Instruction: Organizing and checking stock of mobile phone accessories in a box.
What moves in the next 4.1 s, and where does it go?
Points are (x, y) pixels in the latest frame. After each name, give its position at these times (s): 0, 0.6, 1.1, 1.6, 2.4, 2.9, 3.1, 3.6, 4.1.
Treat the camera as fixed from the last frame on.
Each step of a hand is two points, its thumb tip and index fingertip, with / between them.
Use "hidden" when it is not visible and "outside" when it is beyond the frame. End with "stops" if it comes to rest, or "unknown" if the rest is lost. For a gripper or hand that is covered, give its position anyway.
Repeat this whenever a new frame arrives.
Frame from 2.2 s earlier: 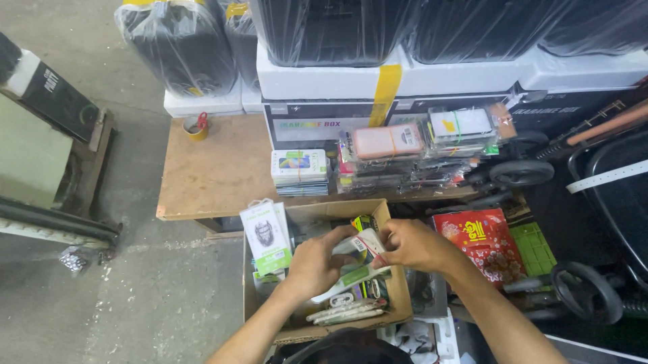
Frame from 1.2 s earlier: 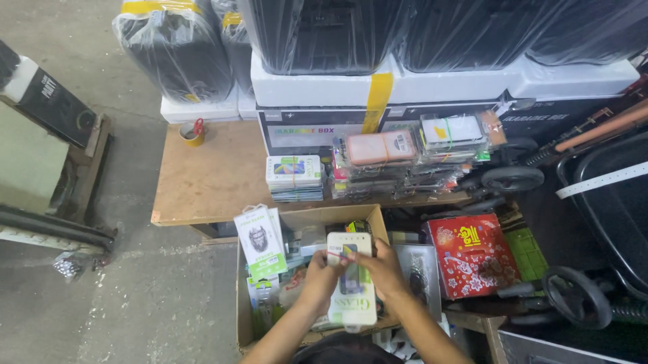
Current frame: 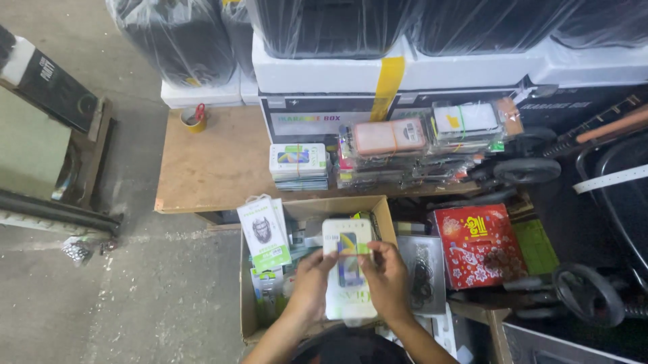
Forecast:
bundle of white glass screen protector packs with red rubber band: (348, 268) (337, 175) (358, 193) (353, 197) (353, 193) (346, 200) (345, 198) (355, 207) (361, 205)
left hand: (333, 253)/(344, 251) (316, 166)/(324, 159) (330, 189)/(348, 203) (339, 197)/(345, 183) (327, 190)/(344, 190) (329, 198)/(334, 184) (329, 197)/(331, 179) (340, 205)/(344, 187) (345, 208)/(346, 185)
right hand: (360, 260)/(368, 245) (354, 198)/(368, 169) (366, 207)/(384, 181) (377, 203)/(394, 174) (367, 202)/(387, 174) (360, 214)/(372, 185) (361, 215)/(373, 186) (382, 202)/(382, 180) (380, 208)/(378, 186)

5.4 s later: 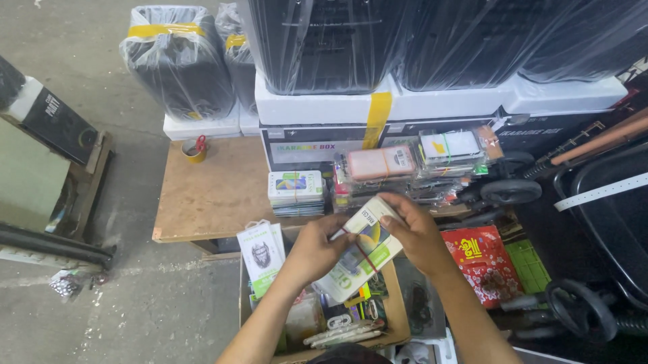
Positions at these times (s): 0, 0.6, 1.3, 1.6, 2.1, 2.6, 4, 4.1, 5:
bundle of white glass screen protector packs with red rubber band: (359, 250) (358, 215) (328, 211) (329, 250) (301, 217) (294, 188) (290, 176) stops
bunch of white and green screen protector packs with gorilla picture: (262, 258) (262, 258) (262, 258) (262, 258) (262, 258) (262, 258) (258, 249) (260, 250) (298, 259)
left hand: (354, 237)/(354, 225) (327, 217)/(344, 208) (313, 220)/(324, 215) (310, 246)/(320, 230) (272, 229)/(271, 212) (264, 196)/(269, 187) (251, 264)/(247, 244) (254, 265)/(250, 243) (291, 274)/(290, 258)
right hand: (385, 219)/(382, 194) (390, 236)/(404, 214) (373, 237)/(372, 226) (360, 222)/(360, 207) (337, 222)/(335, 215) (316, 204)/(318, 190) (272, 245)/(279, 234) (275, 245)/(279, 236) (328, 260)/(331, 248)

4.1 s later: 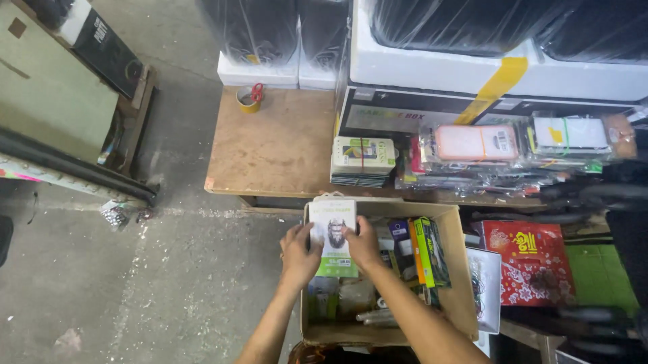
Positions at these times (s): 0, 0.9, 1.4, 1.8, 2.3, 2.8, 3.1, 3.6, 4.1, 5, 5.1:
bunch of white and green screen protector packs with gorilla picture: (333, 237) (388, 260) (390, 263) (393, 267) (411, 269) (399, 273) (375, 270) (395, 290) (420, 300) (415, 287) (414, 286)
left hand: (318, 249)/(314, 224) (369, 271)/(367, 251) (355, 258)/(360, 251) (369, 278)/(371, 259) (348, 265)/(356, 261) (373, 275)/(374, 263) (364, 272)/(366, 258) (383, 286)/(384, 272) (406, 292)/(408, 282) (386, 292)/(376, 284) (387, 292)/(375, 283)
right hand: (340, 228)/(344, 219) (408, 258)/(410, 244) (414, 258)/(414, 245) (413, 262)/(412, 250) (443, 262)/(443, 249) (427, 264)/(423, 251) (469, 268)/(464, 259) (397, 278)/(395, 265) (416, 298)/(424, 281) (478, 280)/(475, 280) (476, 277)/(475, 277)

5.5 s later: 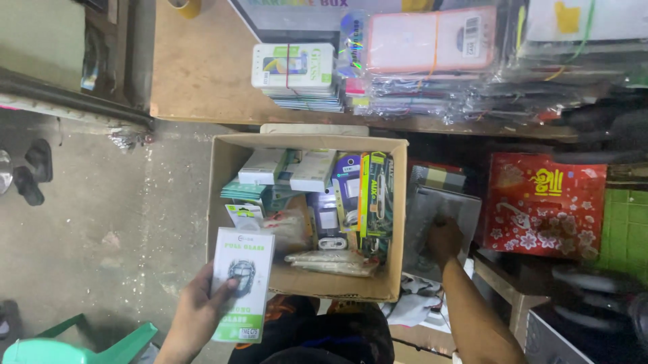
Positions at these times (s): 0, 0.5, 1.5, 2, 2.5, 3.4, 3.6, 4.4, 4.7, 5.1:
bunch of white and green screen protector packs with gorilla picture: (241, 283) (284, 204) (226, 292) (237, 294) (236, 299) (255, 288) (250, 293) (275, 277) (277, 279) (265, 287)
left hand: (236, 281)/(232, 265) (277, 204)/(276, 188) (221, 299)/(207, 279) (233, 302)/(221, 280) (231, 307)/(218, 284) (252, 290)/(241, 268) (244, 296)/(234, 276) (271, 278)/(263, 260) (272, 280)/(266, 261) (260, 288)/(254, 271)
right hand: (430, 218)/(436, 220) (445, 225)/(446, 222) (429, 234)/(427, 233) (423, 227)/(431, 230) (428, 230)/(429, 233) (440, 218)/(444, 218) (430, 209)/(433, 214) (456, 235)/(456, 232) (461, 241)/(460, 241) (446, 241)/(442, 239)

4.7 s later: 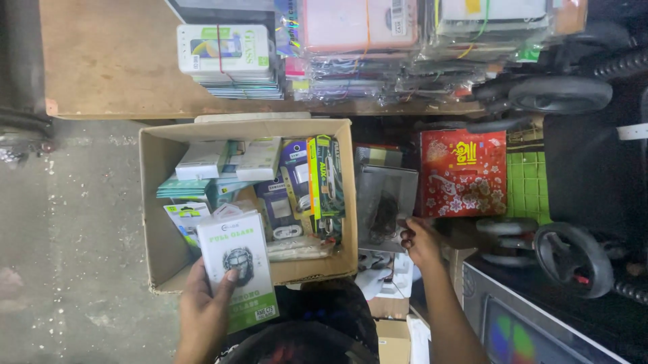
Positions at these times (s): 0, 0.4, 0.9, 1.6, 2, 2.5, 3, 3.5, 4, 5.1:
bunch of white and green screen protector packs with gorilla picture: (238, 271) (225, 281) (226, 287) (275, 277) (281, 297) (218, 296) (207, 302) (167, 355) outside (174, 318)
green rubber band: hidden hidden hidden hidden hidden hidden hidden hidden (215, 330) (225, 292)
left hand: (233, 272)/(224, 255) (220, 283)/(211, 267) (223, 287)/(211, 269) (264, 274)/(264, 247) (270, 288)/(294, 252) (199, 286)/(230, 245) (178, 301)/(217, 265) (155, 354)/(191, 315) outside/(138, 325) (115, 340)/(134, 300)
right hand: (408, 218)/(408, 218) (395, 220)/(392, 219) (376, 221)/(383, 223) (396, 242)/(399, 242) (318, 276)/(301, 254) (254, 288)/(231, 253) (260, 278)/(254, 248) (239, 322)/(245, 299) (192, 363)/(211, 288) (220, 331)/(235, 317)

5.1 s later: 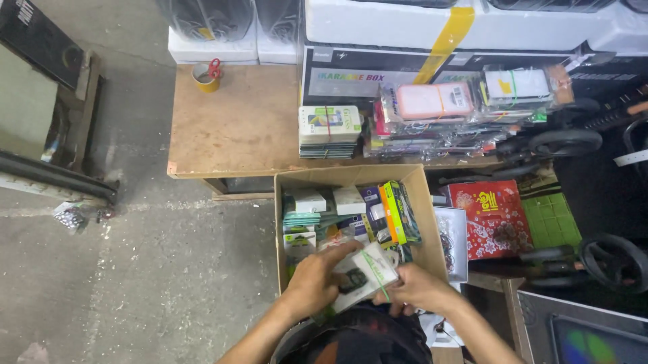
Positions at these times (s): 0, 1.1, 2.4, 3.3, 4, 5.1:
bunch of white and green screen protector packs with gorilla picture: (356, 280) (322, 242) (330, 243) (340, 195) (328, 110) (332, 111)
green rubber band: (375, 271) (321, 231) (338, 238) (345, 191) (331, 110) (335, 111)
left hand: (335, 285)/(359, 246) (300, 195)/(315, 204) (332, 235)/(335, 227) (271, 243)/(267, 236) (279, 287)/(273, 283) (295, 208)/(293, 194)
right hand: (381, 299)/(381, 294) (340, 262)/(329, 245) (352, 249)/(361, 217) (364, 200)/(359, 198) (338, 119)/(336, 115) (386, 218)/(384, 217)

